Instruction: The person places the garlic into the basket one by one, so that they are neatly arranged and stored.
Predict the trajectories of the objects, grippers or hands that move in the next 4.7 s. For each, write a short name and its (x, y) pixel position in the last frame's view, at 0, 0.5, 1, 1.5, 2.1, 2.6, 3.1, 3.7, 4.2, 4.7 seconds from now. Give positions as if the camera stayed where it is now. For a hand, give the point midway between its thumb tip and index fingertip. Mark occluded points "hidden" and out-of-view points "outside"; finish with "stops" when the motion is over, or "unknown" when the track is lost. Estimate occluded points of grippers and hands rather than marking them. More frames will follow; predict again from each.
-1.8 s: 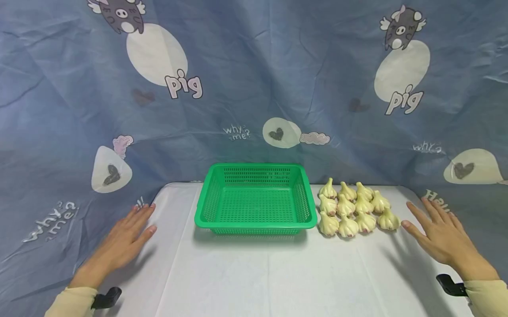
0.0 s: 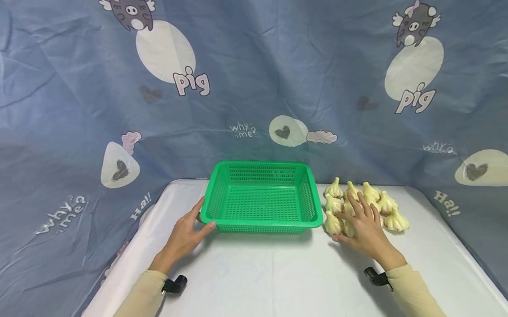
pale garlic bulb: (332, 225) (332, 225) (332, 225) (331, 223) (334, 212) (332, 197) (320, 185) (300, 176) (278, 170) (260, 169)
right hand: (329, 226) (330, 224) (329, 223) (329, 223) (331, 214) (330, 199) (317, 188) (297, 179) (275, 173) (257, 172)

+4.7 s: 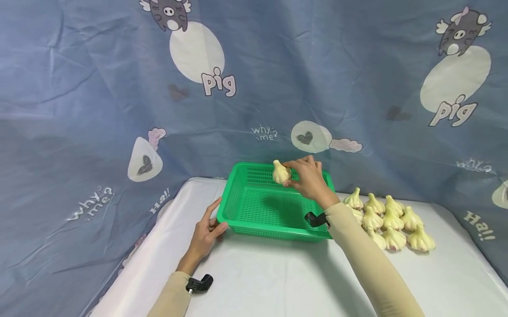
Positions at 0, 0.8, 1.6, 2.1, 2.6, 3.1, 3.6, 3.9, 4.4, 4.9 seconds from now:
pale garlic bulb: (280, 173) (268, 176) (258, 184) (254, 187) (252, 187) (249, 185) (248, 186) stops
right hand: (277, 176) (264, 177) (254, 186) (251, 188) (248, 189) (246, 188) (246, 188) (245, 189) (249, 182) (277, 173)

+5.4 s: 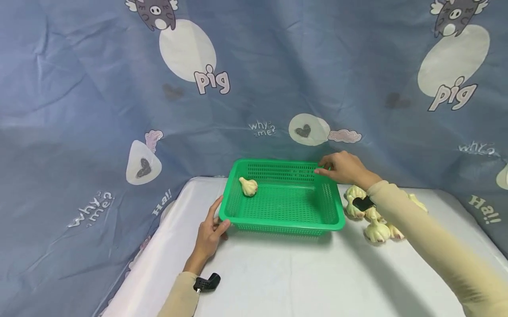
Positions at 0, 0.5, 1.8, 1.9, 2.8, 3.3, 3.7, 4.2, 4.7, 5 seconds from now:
pale garlic bulb: (377, 232) (377, 232) (377, 232) (377, 232) (377, 232) (374, 233) (372, 228) (362, 207) (341, 187) (325, 176)
right hand: (311, 170) (343, 193) (375, 237) (375, 236) (374, 236) (369, 233) (365, 228) (361, 211) (337, 190) (320, 179)

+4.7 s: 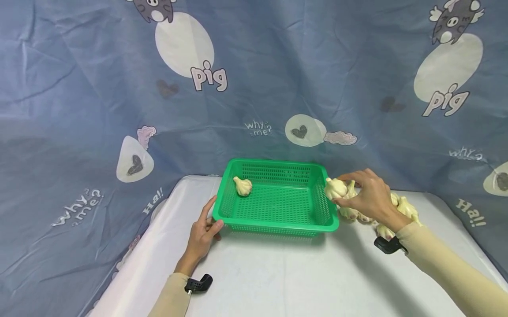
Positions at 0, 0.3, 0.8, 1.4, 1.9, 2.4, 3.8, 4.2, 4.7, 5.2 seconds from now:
pale garlic bulb: (336, 188) (320, 177) (302, 166) (278, 171) (265, 180) (263, 185) stops
right hand: (332, 191) (315, 180) (297, 169) (273, 174) (260, 183) (257, 186) (255, 186) (256, 186) (259, 184) (279, 176)

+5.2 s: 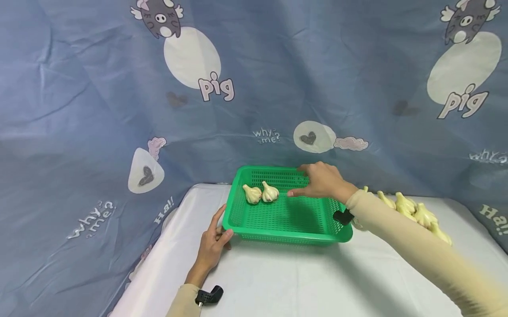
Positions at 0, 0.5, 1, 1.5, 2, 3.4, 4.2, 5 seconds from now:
pale garlic bulb: (405, 237) (405, 237) (405, 237) (405, 237) (405, 237) (406, 235) (404, 216) (374, 193)
right hand: (288, 183) (342, 193) (385, 218) (402, 235) (404, 238) (403, 237) (402, 218) (372, 196)

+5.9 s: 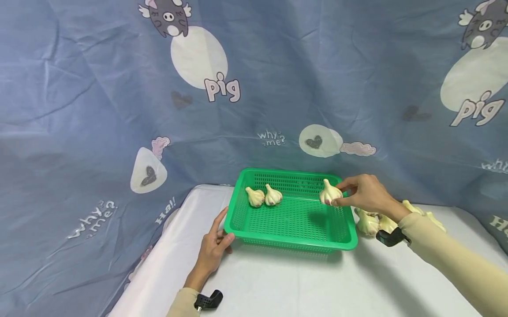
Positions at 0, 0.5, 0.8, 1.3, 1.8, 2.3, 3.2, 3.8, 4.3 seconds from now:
pale garlic bulb: (330, 194) (318, 191) (310, 191) (298, 193) (292, 196) stops
right hand: (329, 198) (316, 195) (308, 195) (295, 196) (290, 197) stops

